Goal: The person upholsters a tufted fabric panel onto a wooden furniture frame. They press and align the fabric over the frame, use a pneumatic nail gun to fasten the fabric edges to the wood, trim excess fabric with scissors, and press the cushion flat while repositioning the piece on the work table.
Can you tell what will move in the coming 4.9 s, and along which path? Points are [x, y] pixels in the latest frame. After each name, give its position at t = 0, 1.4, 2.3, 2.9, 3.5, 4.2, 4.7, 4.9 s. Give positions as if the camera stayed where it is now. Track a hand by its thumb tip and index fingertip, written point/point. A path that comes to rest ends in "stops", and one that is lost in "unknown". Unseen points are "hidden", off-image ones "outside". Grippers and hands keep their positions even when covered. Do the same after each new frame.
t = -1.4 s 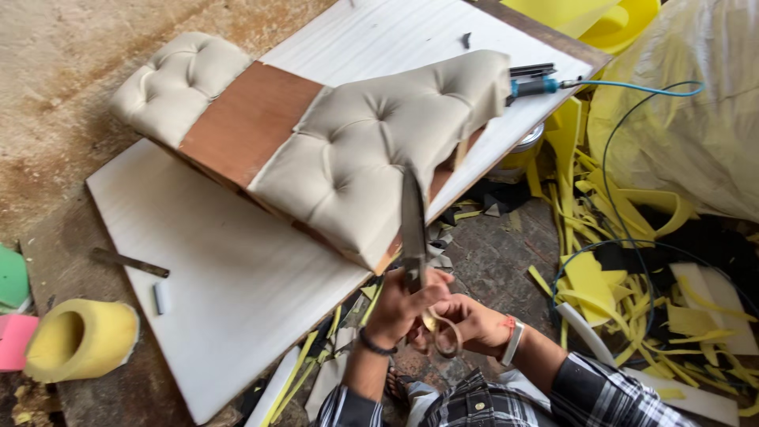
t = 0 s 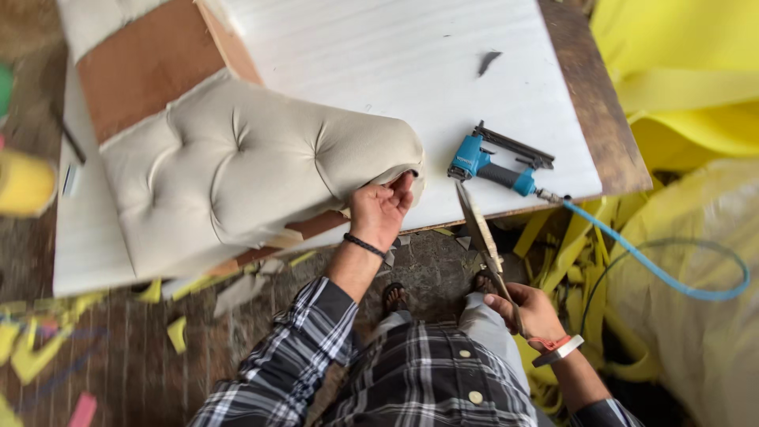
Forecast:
large brass-handled scissors: [489, 255] [407, 234] [418, 214] [471, 195] [498, 204] [504, 188] [506, 186] [492, 198]
left hand: [391, 183]/[397, 178] [371, 240]/[363, 237] [397, 238]/[382, 245] [394, 239]/[364, 238] [392, 225]/[378, 215] [410, 234]/[405, 228] [384, 225]/[384, 225] [391, 231]/[394, 230]
right hand: [487, 299]/[492, 305] [426, 266]/[430, 251] [443, 245]/[450, 232] [504, 216]/[512, 199] [532, 236]/[529, 208] [552, 212]/[550, 194] [559, 201]/[554, 183] [536, 215]/[542, 204]

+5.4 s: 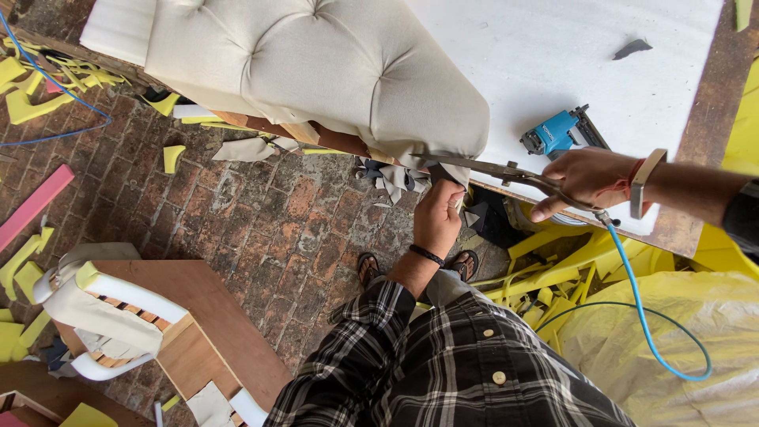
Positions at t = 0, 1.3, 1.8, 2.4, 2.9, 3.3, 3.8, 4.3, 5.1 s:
large brass-handled scissors: [512, 176] [525, 183] [494, 183] [508, 268] [549, 192] [514, 146] [415, 140] [319, 158] [150, 111]
blue pneumatic nail gun: [560, 134] [560, 134] [560, 134] [560, 134] [560, 134] [560, 134] [566, 137] [596, 156] outside
cream fabric offcut strip: [451, 178] [470, 197] [447, 255] hidden hidden hidden hidden hidden hidden
left hand: [452, 196]/[456, 189] [472, 214]/[480, 212] [447, 237]/[451, 236] [415, 184]/[416, 173] [466, 141]/[467, 91] [545, 164]/[520, 139] [438, 161]/[436, 147] [338, 183]/[339, 169] [161, 132]/[162, 121]
right hand: [534, 219]/[555, 206] [559, 222]/[575, 215] [517, 222]/[538, 210] [493, 300]/[498, 318] [526, 233]/[529, 254] [508, 210]/[508, 216] [534, 168]/[570, 129] [601, 157]/[575, 137] outside

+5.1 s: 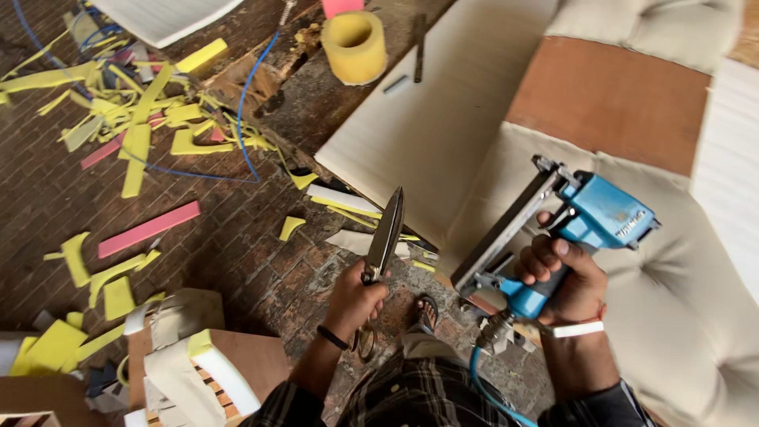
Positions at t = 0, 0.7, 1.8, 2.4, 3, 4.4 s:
large brass-handled scissors: [377, 263] [388, 177] [438, 256] hidden hidden hidden
blue pneumatic nail gun: [557, 237] [529, 224] outside outside outside outside
wooden furniture frame with cream tufted upholstery: [605, 184] [605, 184] [605, 184] [605, 184] [605, 184] [598, 220]
left hand: [384, 289]/[386, 277] [385, 185]/[387, 177] outside outside [693, 415]/[738, 424] outside
right hand: [561, 244]/[544, 219] [528, 228]/[525, 207] outside outside outside outside

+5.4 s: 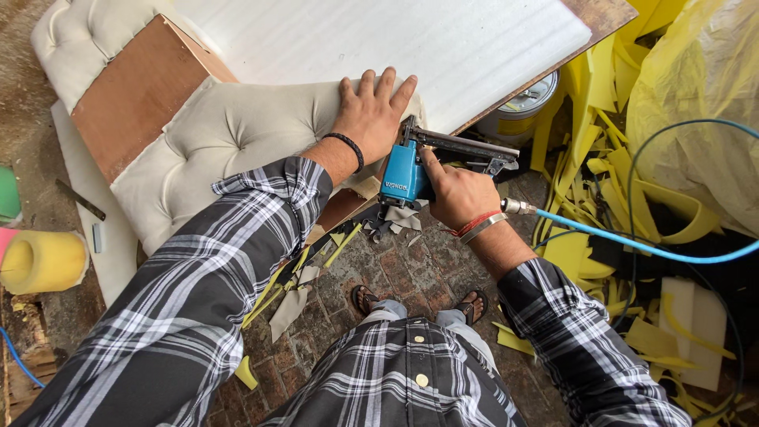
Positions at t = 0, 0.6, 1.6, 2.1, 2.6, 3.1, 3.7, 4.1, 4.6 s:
blue pneumatic nail gun: [439, 166] [445, 183] [403, 193] [396, 202] [406, 180] [422, 205] [463, 212] [449, 152] [478, 115]
wooden furniture frame with cream tufted upholstery: [202, 130] [198, 130] [198, 129] [196, 127] [196, 130] [196, 127] [192, 132] [188, 135] [180, 125]
left hand: [393, 124]/[411, 76] [369, 102]/[362, 64] [360, 151]/[382, 92] [365, 128]/[384, 87] [365, 121]/[386, 84] [367, 115]/[389, 80] [376, 96]/[378, 77] [397, 104]/[386, 71] [416, 85]/[402, 73]
right hand: [440, 200]/[426, 148] [438, 205]/[445, 178] [416, 184]/[393, 181] [406, 189]/[386, 196] [404, 177]/[393, 185] [432, 188]/[422, 201] [478, 209]/[460, 201] [456, 153]/[458, 163] [477, 120]/[481, 118]

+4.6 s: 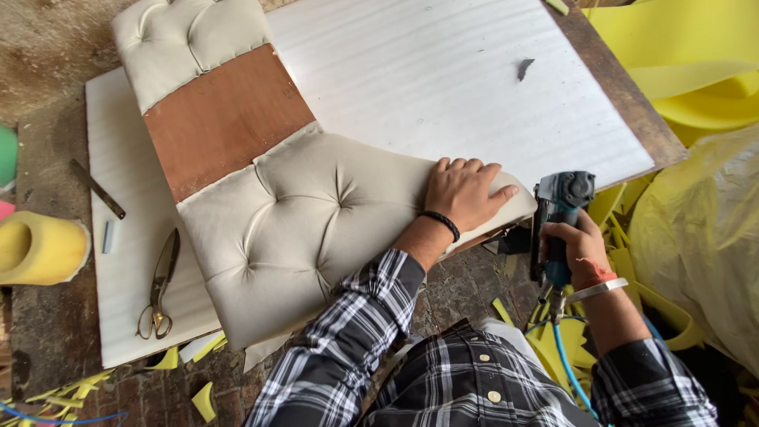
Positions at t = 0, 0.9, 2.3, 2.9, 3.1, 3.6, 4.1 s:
blue pneumatic nail gun: [557, 225] [484, 125] stops
wooden furniture frame with cream tufted upholstery: [279, 172] [265, 165] [208, 190] [197, 210] [225, 195] [224, 178] [237, 178]
left hand: [513, 189]/[493, 169] [419, 149]/[416, 153] [298, 239]/[270, 219] [287, 256]/[249, 250] [297, 263]/[253, 263] [278, 207]/[235, 205] [274, 197]/[240, 194]
right hand: [547, 224]/[549, 223] [440, 155]/[434, 142] [344, 267]/[300, 223] [332, 289]/[276, 240] [353, 283]/[295, 252] [352, 265]/[308, 220] [345, 230]/[345, 186]

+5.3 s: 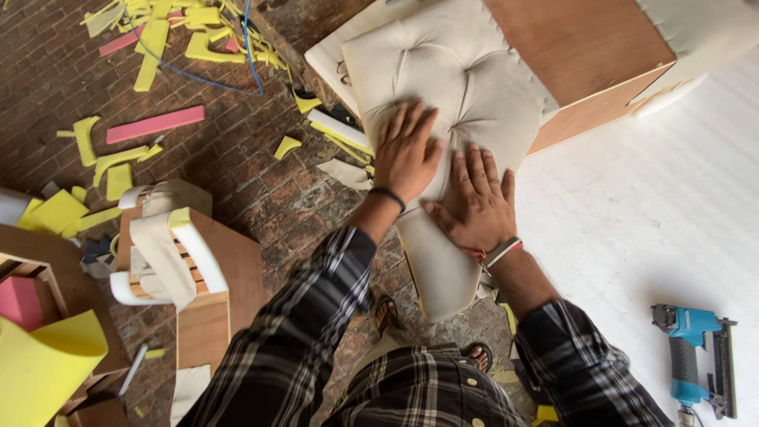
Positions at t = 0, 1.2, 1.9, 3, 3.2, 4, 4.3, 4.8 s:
wooden furniture frame with cream tufted upholstery: [486, 95] [484, 102] [490, 94] [553, 198] [563, 196] [543, 200] [543, 196] [549, 196]
left hand: [439, 143]/[433, 109] [410, 130]/[423, 114] [416, 198]/[389, 150] [558, 272]/[574, 277] [551, 285]/[553, 285] [551, 321]/[562, 317] [555, 315]/[560, 311] [550, 307]/[557, 306]
right hand: [428, 207]/[459, 153] [471, 166]/[496, 130] [470, 173]/[518, 137] [557, 307]/[574, 304] [564, 326]/[578, 319] [555, 343]/[568, 344] [557, 339]/[567, 339] [559, 335]/[578, 332]

